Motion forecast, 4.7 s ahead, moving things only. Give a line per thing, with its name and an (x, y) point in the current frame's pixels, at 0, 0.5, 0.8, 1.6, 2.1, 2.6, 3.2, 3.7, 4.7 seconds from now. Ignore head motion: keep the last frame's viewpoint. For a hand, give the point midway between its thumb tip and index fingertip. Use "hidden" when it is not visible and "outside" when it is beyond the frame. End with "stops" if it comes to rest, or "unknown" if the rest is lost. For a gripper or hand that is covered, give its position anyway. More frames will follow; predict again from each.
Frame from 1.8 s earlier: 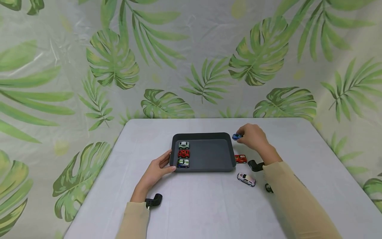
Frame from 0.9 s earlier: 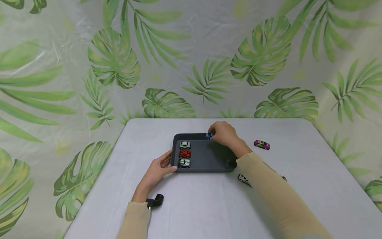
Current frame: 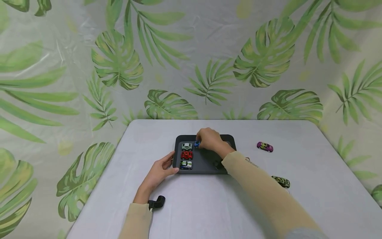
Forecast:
right hand: (200, 144) (201, 146) (202, 146) (203, 146) (205, 142) (215, 136) (231, 133) (243, 134) (264, 141)

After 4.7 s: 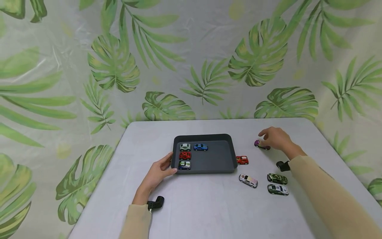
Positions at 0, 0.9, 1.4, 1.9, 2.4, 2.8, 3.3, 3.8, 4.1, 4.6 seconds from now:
purple and yellow toy car: (261, 145) (260, 143) (260, 143) (260, 143) (261, 144) (259, 143) (253, 139) (243, 136) (235, 136) (216, 141)
right hand: (260, 139) (260, 144) (261, 144) (261, 144) (261, 145) (261, 144) (255, 139) (245, 137) (236, 138) (218, 142)

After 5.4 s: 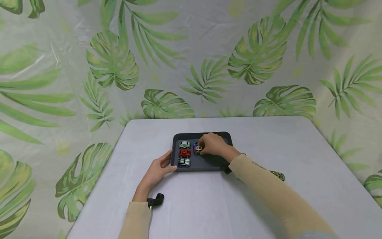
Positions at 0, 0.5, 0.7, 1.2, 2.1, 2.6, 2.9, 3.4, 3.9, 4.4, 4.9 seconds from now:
right hand: (201, 150) (201, 152) (201, 153) (202, 150) (215, 145) (231, 146) (242, 149) (248, 162) (246, 177) (246, 176) (249, 174)

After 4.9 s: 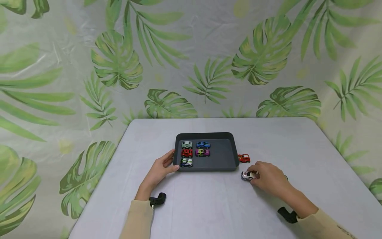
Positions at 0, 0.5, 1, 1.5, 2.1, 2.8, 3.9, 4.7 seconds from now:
white and pink toy car: (249, 176) (249, 171) (246, 165) (234, 160) (218, 157) (204, 159) (201, 162) (202, 162)
right hand: (252, 176) (251, 172) (248, 167) (235, 161) (218, 158) (206, 158) stops

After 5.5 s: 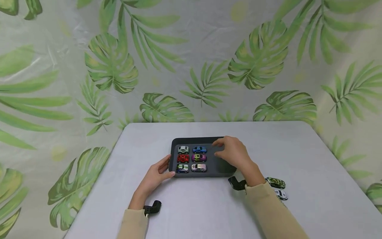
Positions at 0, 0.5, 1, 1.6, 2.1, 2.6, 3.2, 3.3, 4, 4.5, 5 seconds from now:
orange-red toy car with white markings: (241, 164) (241, 164) (241, 164) (240, 164) (241, 161) (242, 159) (242, 154) (242, 154) (233, 147) (224, 146) (218, 147)
right hand: (216, 150) (235, 149) (243, 155) (241, 163) (243, 162) (244, 159) (244, 155) (244, 155) (235, 148) (225, 146) (220, 146)

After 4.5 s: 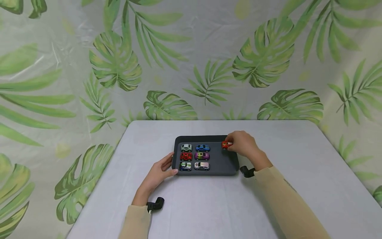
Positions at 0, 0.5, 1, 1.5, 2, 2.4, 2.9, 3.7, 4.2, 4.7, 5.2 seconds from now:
orange-red toy car with white markings: (227, 145) (221, 145) (219, 148) stops
right hand: (229, 145) (223, 145) (221, 148) (221, 148) (226, 143) (231, 143) (240, 145) (256, 155) (266, 162) (272, 173) (276, 179)

